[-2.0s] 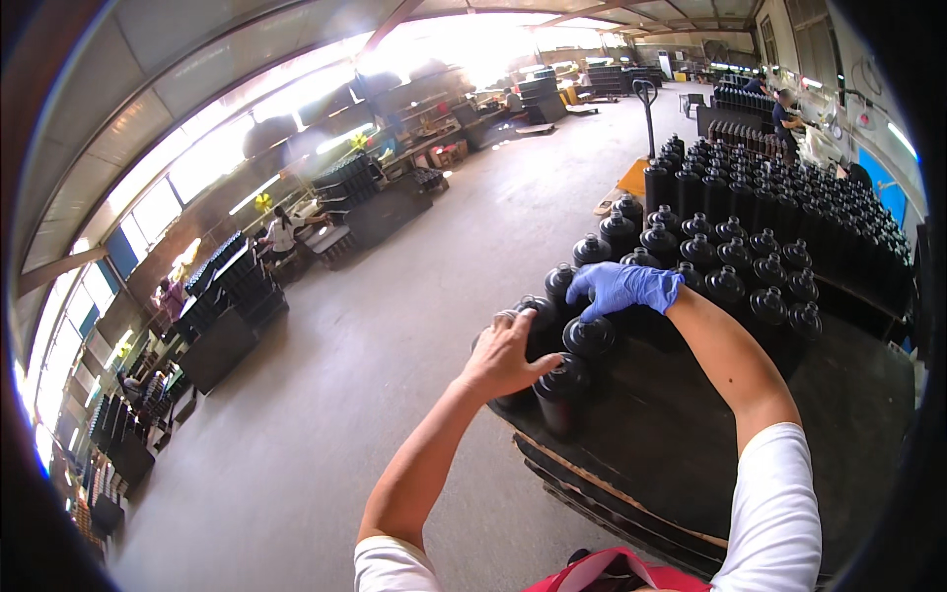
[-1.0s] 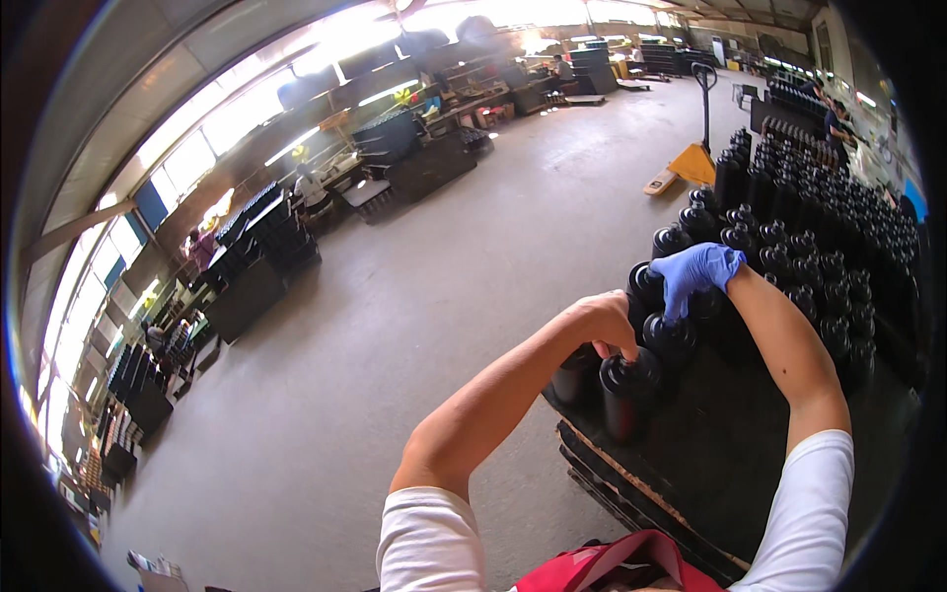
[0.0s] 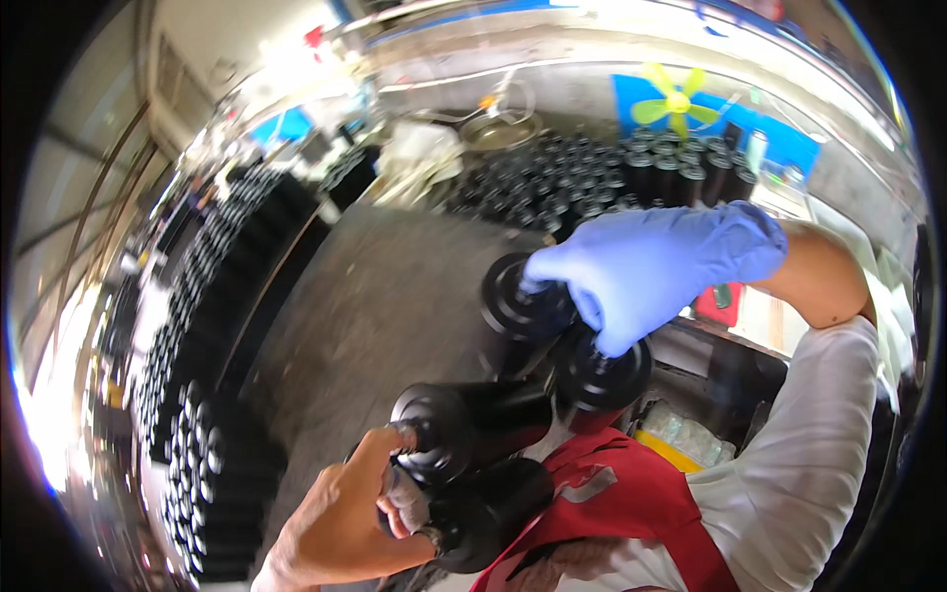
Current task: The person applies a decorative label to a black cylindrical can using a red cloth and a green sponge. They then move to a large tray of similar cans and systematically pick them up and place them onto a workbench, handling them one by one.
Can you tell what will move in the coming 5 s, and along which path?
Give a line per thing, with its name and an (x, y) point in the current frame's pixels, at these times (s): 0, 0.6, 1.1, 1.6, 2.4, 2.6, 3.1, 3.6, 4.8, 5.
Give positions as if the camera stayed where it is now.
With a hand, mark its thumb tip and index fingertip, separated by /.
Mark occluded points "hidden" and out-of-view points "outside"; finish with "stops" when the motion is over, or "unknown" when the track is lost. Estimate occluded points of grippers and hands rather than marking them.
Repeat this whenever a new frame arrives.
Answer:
bunch of black cans: (466, 466) (670, 253) (643, 261) (652, 264) stops
bunch of black cans: (565, 340) (730, 245) (686, 240) (679, 227) stops
black cylindrical can: hidden hidden hidden hidden (706, 281) (705, 287) (723, 275) (731, 204) (712, 181) (712, 181)
dark green sponge: hidden hidden hidden hidden hidden hidden (693, 263) (693, 263) (685, 281) (687, 276)
left hand: (427, 547)/(407, 463) (677, 249)/(673, 220) (658, 266)/(644, 246) (668, 269)/(652, 245) (650, 260)/(643, 244) (661, 265)/(657, 250) (658, 287)/(658, 269) (655, 272)/(658, 260) (678, 283)/(674, 271) (677, 283)/(674, 271)
right hand: (602, 354)/(537, 295) (729, 244)/(730, 231) (681, 243)/(683, 236) (690, 231)/(689, 226) (679, 281)/(685, 267) (683, 285)/(687, 276) (721, 264)/(726, 264) (733, 184)/(733, 189) (685, 296)/(685, 291) (676, 296)/(676, 289)

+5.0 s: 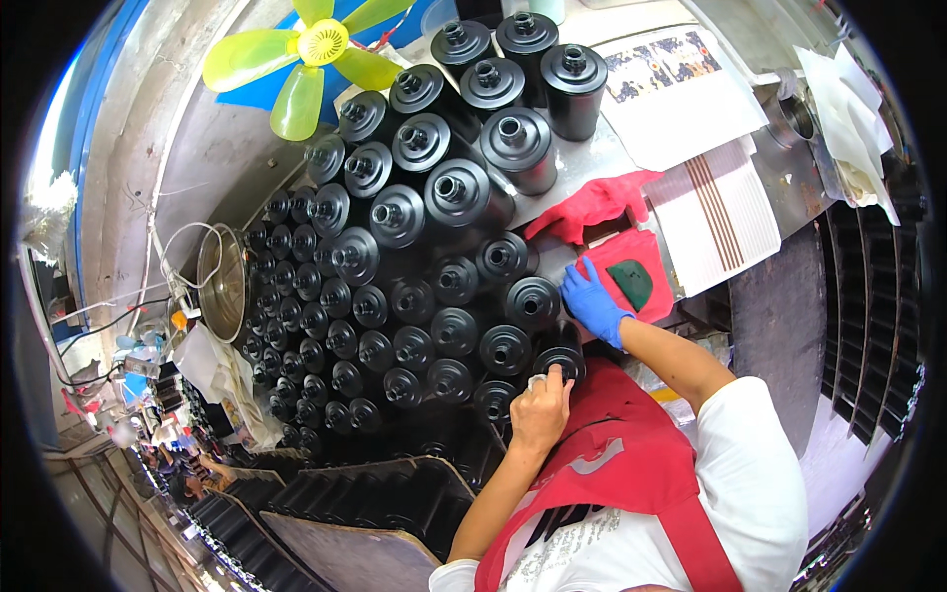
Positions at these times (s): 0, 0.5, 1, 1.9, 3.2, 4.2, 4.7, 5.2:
bunch of black cans: (519, 371) (519, 370) (519, 369) (543, 341) hidden hidden hidden hidden
left hand: (571, 382)/(557, 368) (570, 373)/(555, 360) (572, 388)/(561, 373) (483, 374)/(492, 357) outside outside outside outside
right hand: (572, 299)/(565, 285) (578, 308)/(571, 295) (584, 296)/(576, 276) (595, 310)/(574, 326) (517, 564)/(506, 549) outside outside outside

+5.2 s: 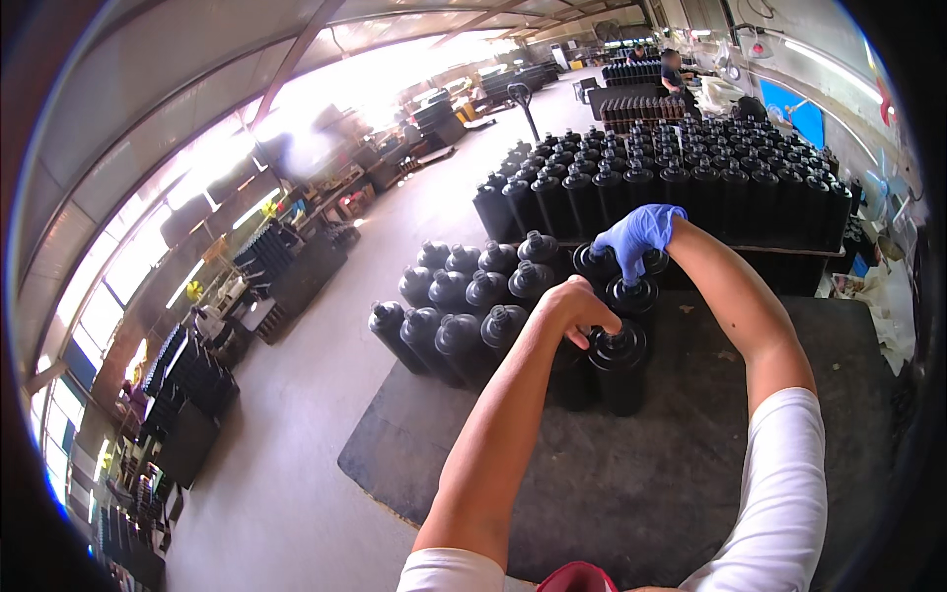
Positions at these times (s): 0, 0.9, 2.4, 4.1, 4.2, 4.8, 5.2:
bunch of black cans: (595, 355) (627, 440) hidden hidden hidden hidden hidden
bunch of black cans: (623, 281) (765, 432) hidden hidden hidden hidden hidden
left hand: (616, 333)/(582, 313) (626, 441)/(634, 381) unknown
right hand: (635, 287)/(602, 251) (776, 423)/(778, 407) unknown

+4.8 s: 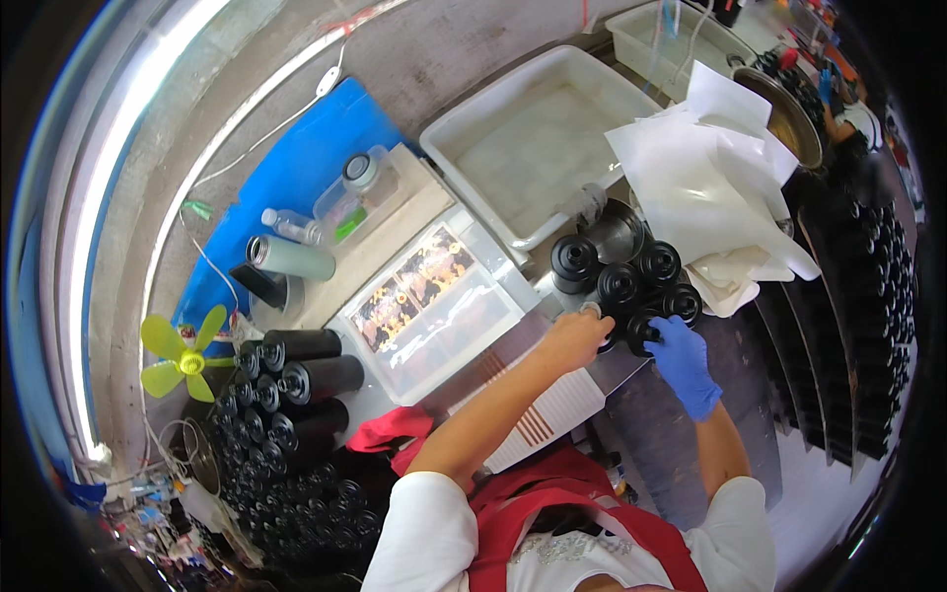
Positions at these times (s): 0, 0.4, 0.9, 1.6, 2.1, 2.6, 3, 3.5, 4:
left hand: (603, 341)/(606, 327) (604, 346)/(610, 316) (442, 556)/(420, 541) outside unknown
right hand: (648, 348)/(653, 324) (652, 347)/(663, 315) (449, 474)/(431, 465) outside outside outside outside outside outside

